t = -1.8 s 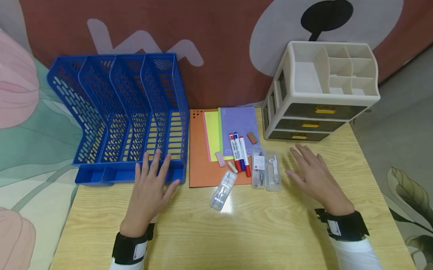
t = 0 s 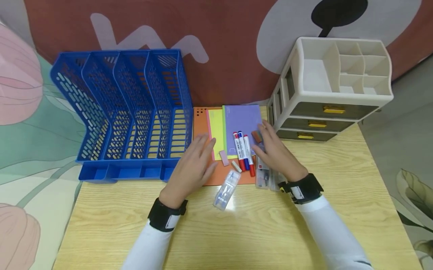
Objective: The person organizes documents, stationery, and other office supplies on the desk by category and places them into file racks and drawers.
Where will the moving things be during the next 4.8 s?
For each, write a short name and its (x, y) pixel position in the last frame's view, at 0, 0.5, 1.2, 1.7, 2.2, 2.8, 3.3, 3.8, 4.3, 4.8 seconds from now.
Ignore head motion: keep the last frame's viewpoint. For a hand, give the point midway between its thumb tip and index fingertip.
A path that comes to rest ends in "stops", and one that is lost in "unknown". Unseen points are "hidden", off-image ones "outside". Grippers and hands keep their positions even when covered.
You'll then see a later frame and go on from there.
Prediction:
purple notebook with green spine: (243, 130) (243, 130) (242, 131) (237, 131) (237, 131) (236, 128) (237, 126) (235, 124) (234, 119) (239, 114)
left hand: (217, 151) (227, 143) (231, 134) (234, 135) (229, 132) (226, 131) (221, 126) (218, 123) (219, 121) (221, 120)
right hand: (257, 135) (258, 123) (259, 121) (258, 122) (257, 123) (258, 122) (259, 123) (259, 121) (257, 115) (258, 110)

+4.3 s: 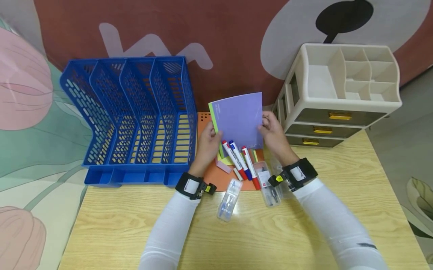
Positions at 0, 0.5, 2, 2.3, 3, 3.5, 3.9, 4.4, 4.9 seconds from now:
purple notebook with green spine: (237, 124) (243, 119) (220, 119) (202, 118) (159, 115) (143, 114) (155, 108) (169, 107) (174, 107)
left hand: (223, 126) (225, 125) (203, 131) (188, 132) (155, 132) (143, 133) (156, 127) (170, 124) (176, 123)
right hand: (261, 120) (262, 115) (263, 133) (262, 141) (268, 150) (275, 155) (277, 156) (284, 160) (288, 163)

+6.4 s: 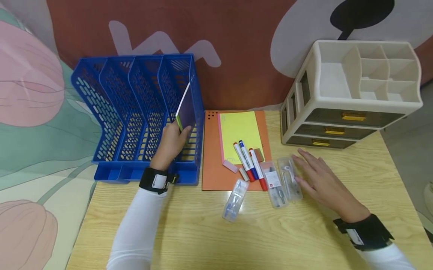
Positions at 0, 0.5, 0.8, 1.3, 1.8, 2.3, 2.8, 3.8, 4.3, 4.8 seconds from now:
left hand: (190, 125) (197, 122) (197, 118) (191, 121) (193, 137) (217, 144) (226, 142) (224, 134) (219, 132) (225, 130)

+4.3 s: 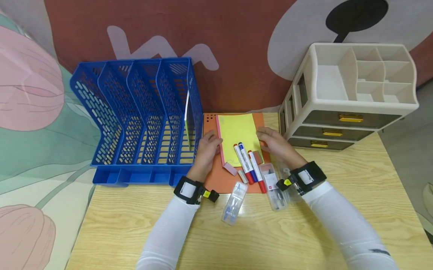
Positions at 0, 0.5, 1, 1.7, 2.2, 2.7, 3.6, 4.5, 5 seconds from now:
yellow notebook with pink spine: (239, 140) (239, 140) (237, 140) (235, 140) (236, 138) (237, 133) (240, 131) (246, 137) (244, 142)
left hand: (218, 134) (224, 132) (227, 133) (233, 134) (233, 132) (233, 130) (237, 135) (234, 149) (234, 147)
right hand: (260, 131) (259, 131) (257, 132) (255, 134) (255, 130) (253, 129) (253, 126) (255, 141) (271, 149)

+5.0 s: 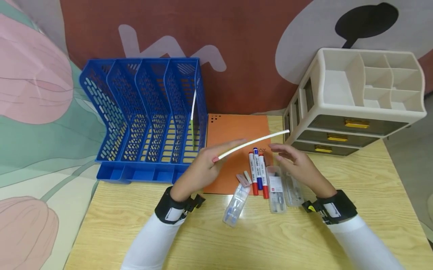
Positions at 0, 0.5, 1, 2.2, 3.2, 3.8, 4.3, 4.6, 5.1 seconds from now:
yellow notebook with pink spine: (250, 143) (241, 149) (222, 146) (167, 149) (154, 124) (160, 115) (170, 109) (175, 108) (181, 106)
left hand: (239, 148) (228, 152) (209, 149) (163, 156) (155, 132) (163, 124) (173, 120) (177, 117) (183, 114)
right hand: (275, 152) (278, 157) (277, 163) (282, 170) (285, 178) (286, 180) stops

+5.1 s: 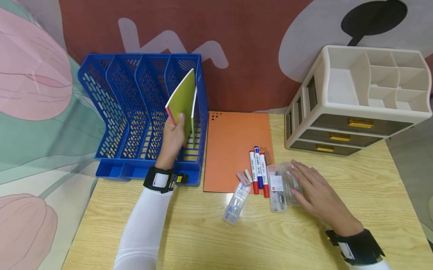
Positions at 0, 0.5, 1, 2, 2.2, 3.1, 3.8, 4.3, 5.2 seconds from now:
yellow notebook with pink spine: (182, 103) (184, 104) (188, 105) (189, 106) (189, 106) (189, 110) stops
left hand: (183, 111) (186, 109) (190, 106) (189, 111) (186, 111) (197, 140) (224, 158) (228, 155) (225, 150)
right hand: (291, 180) (291, 181) (293, 181) (293, 181) (293, 180) (292, 172) (282, 161) (271, 153) (265, 146)

